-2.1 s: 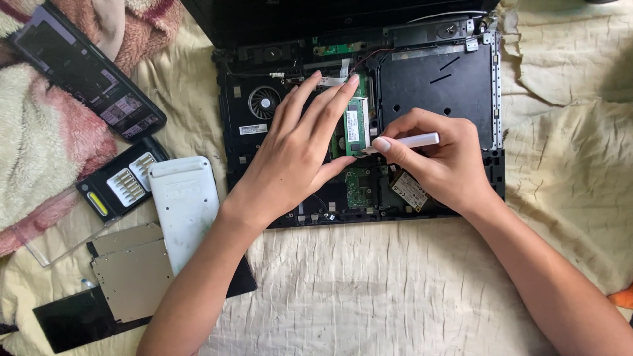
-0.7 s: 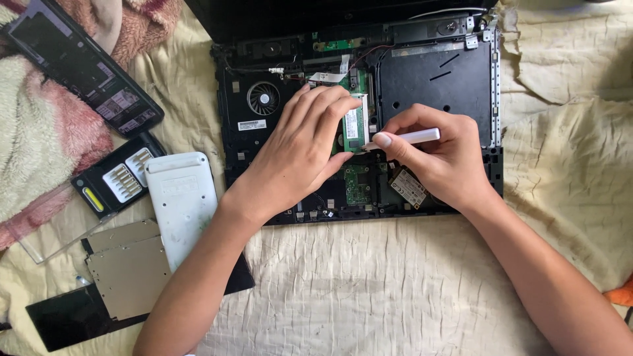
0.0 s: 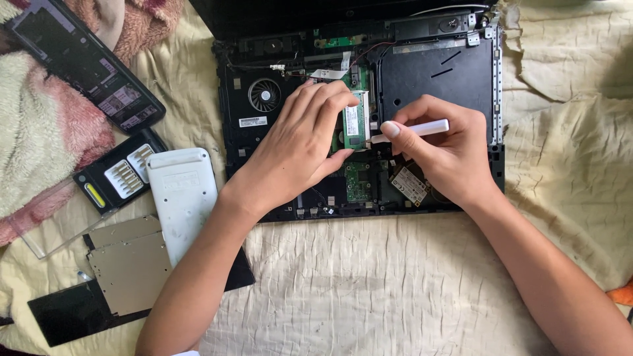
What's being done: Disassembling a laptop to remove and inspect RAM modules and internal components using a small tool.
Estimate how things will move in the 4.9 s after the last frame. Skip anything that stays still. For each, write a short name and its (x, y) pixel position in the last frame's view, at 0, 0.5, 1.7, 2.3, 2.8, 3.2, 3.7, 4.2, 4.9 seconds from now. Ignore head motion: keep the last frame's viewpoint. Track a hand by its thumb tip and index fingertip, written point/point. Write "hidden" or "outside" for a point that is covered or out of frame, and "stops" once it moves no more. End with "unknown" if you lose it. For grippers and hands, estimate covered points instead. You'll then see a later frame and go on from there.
white precision screwdriver: (410, 132) (411, 132) (398, 133) (376, 77) (372, 83) (386, 78) (368, 118) (370, 123) (376, 122)
green RAM module with white labels: (354, 121) (351, 123) (274, 87) stops
left hand: (351, 150)/(355, 106) (354, 152)/(352, 100) (303, 155)/(302, 96) (334, 190)/(338, 110) (336, 192)/(335, 113) (329, 191)/(335, 106) (329, 189)/(331, 103) (330, 188)/(331, 102) (332, 190)/(322, 92)
right hand: (385, 126)/(395, 133) (385, 125)/(393, 134) (369, 144)/(380, 132) (355, 79)/(356, 81) (355, 88)/(355, 84) (365, 81)/(364, 89) (346, 132)/(353, 135) (348, 135)/(351, 137) (353, 135)/(354, 138)

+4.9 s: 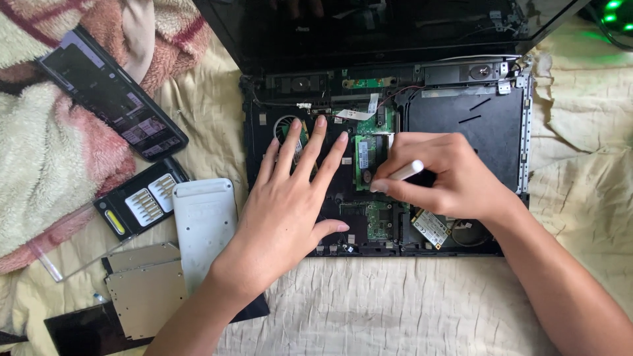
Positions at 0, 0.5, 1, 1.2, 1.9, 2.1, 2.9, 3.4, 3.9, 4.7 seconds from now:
white precision screwdriver: (402, 174) (423, 148) (422, 150) (420, 151) (414, 155) (415, 154) (414, 151) (411, 158) (409, 159) (399, 150)
green RAM module with orange sticker: (367, 161) (367, 161) (367, 161) (367, 161) (367, 166) (361, 168) (330, 172) (338, 177) (333, 180) outside
left hand: (349, 227)/(346, 136) (363, 201)/(371, 124) (358, 189)/(382, 136) (356, 191)/(379, 138) (360, 193)/(373, 152) (356, 192)/(367, 158) (328, 200)/(327, 160) (338, 200)/(340, 173) (333, 203)/(336, 178) outside
right hand: (377, 186)/(378, 187) (400, 146)/(407, 164) (397, 150)/(401, 165) (395, 151)/(399, 164) (390, 154)/(394, 166) (389, 154)/(395, 164) (389, 151)/(394, 165) (385, 158)/(393, 173) (390, 159)/(383, 167) (383, 141)/(389, 164)

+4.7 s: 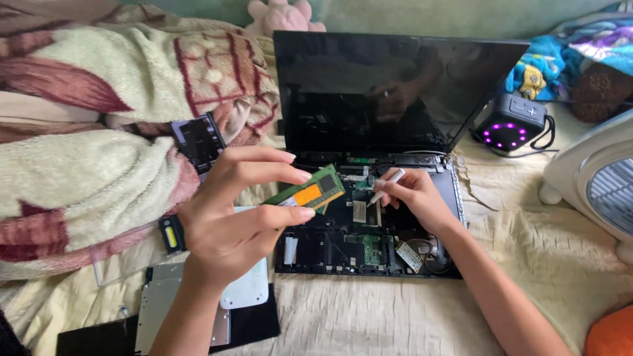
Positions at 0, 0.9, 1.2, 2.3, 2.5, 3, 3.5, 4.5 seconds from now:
white precision screwdriver: (387, 186) (404, 237) (425, 237) (426, 231) (414, 232) (389, 258) (407, 224) (423, 272)
green RAM module with orange sticker: (311, 194) (343, 237) (356, 231) (354, 233) (350, 249) (351, 278) (334, 261) (337, 258)
left hand: (291, 195)/(310, 215) (344, 253)/(340, 256) (346, 256)/(347, 225) (343, 264)/(323, 217) (350, 282)/(323, 235) (365, 309)/(337, 255) (329, 243)/(319, 228) (323, 281)/(320, 227)
right hand: (378, 181)/(381, 194) (364, 249)/(360, 204) (377, 237)/(387, 202) (380, 240)/(383, 194) (367, 253)/(369, 203) (350, 280)/(345, 236) (369, 233)/(353, 238) (361, 251)/(380, 220)

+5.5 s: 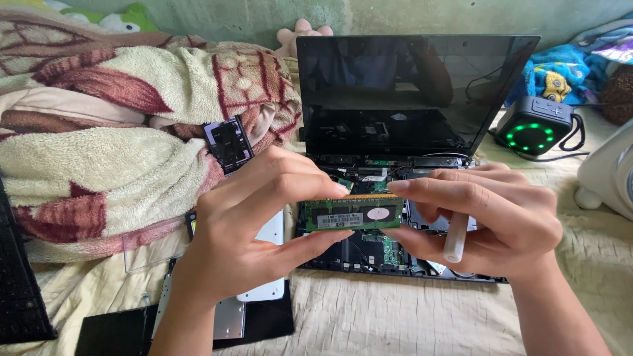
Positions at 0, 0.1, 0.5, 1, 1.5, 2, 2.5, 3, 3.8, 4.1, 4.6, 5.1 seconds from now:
white precision screwdriver: (456, 235) (460, 225) (471, 186) (483, 169) (492, 156) (483, 161) (424, 179) (411, 203) (448, 210) (450, 212) (465, 229) (465, 228)
green RAM module with white labels: (347, 190) (347, 190) (347, 190) (347, 190) (347, 195) (352, 186) (349, 153) (363, 178) (386, 189) (386, 190) (394, 193) (394, 196)
green RAM module with orange sticker: (353, 213) (360, 200) (444, 181) (483, 177) (467, 177) stops
left hand: (349, 231)/(340, 194) (346, 217)/(337, 184) (318, 177)/(325, 150) (332, 193)/(333, 169) (347, 212)/(346, 179) (347, 191)/(350, 177) (336, 161)/(316, 141) (356, 192)/(334, 161) (363, 213)/(352, 177) (359, 211)/(351, 177) (355, 215)/(346, 176) (353, 220)/(348, 184)
right hand: (389, 232)/(402, 182) (394, 219)/(407, 178) (453, 196)/(449, 173) (481, 186)/(478, 170) (478, 173)/(476, 153) (462, 173)/(461, 159) (385, 199)/(394, 176) (366, 202)/(380, 168) (399, 203)/(409, 164) (400, 205)/(408, 167) (408, 215)/(418, 169) (411, 216)/(419, 168)

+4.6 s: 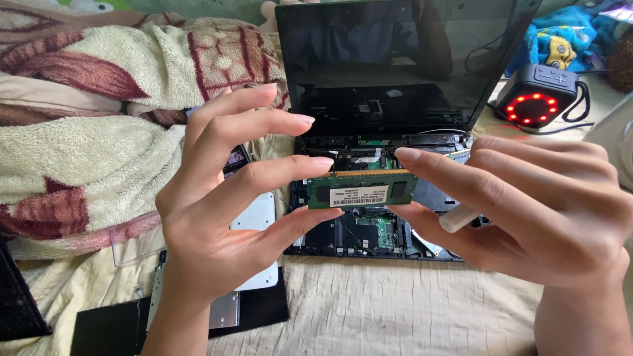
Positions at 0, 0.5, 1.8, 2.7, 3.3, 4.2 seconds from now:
white precision screwdriver: (459, 217) (460, 215) (452, 224) hidden hidden (379, 173)
green RAM module with white labels: (360, 189) (362, 192) (361, 192) (374, 220) (428, 130) (351, 156)
left hand: (335, 206)/(323, 163) (333, 212)/(325, 172) (336, 211)/(332, 171) (389, 235)/(392, 195) (331, 213)/(303, 144) (335, 197)/(332, 172)
right hand: (396, 202)/(406, 151) (400, 204)/(408, 150) (394, 211)/(402, 158) (372, 200)/(373, 199) (393, 161)/(386, 115) (346, 190)/(364, 177)

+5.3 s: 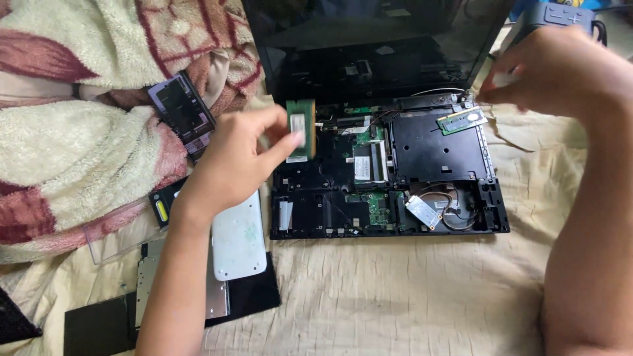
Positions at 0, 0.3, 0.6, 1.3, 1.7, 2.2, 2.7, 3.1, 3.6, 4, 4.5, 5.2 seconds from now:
white precision screwdriver: (506, 79) (498, 83) (492, 86) (474, 72) (449, 151) (447, 294) (397, 189) (428, 135) (425, 149) stops
green RAM module with white labels: (301, 129) (297, 161) stops
green RAM module with orange sticker: (461, 121) (469, 113) (463, 117) (424, 93) (310, 112) hidden (137, 160) (264, 116) (365, 146) (378, 145) (370, 139) (368, 137)
left hand: (302, 139)/(285, 153) (297, 164)/(279, 181) (293, 167)/(269, 174) (299, 145)/(296, 133) (294, 117)/(280, 68) (251, 183)/(259, 114) (255, 147)/(262, 138) (295, 113)/(299, 102) (352, 157)/(351, 151) (360, 158)/(355, 147) (355, 153)/(357, 153) (355, 149)/(359, 159)
right hand: (479, 97)/(484, 97) (468, 121)/(495, 125) (473, 111)/(487, 113) (452, 90)/(470, 88) (378, 134)/(385, 123) (411, 229)/(415, 198) (313, 171)/(341, 132) (396, 128)/(404, 101) (411, 146)/(417, 140) (409, 151)/(411, 141) stops

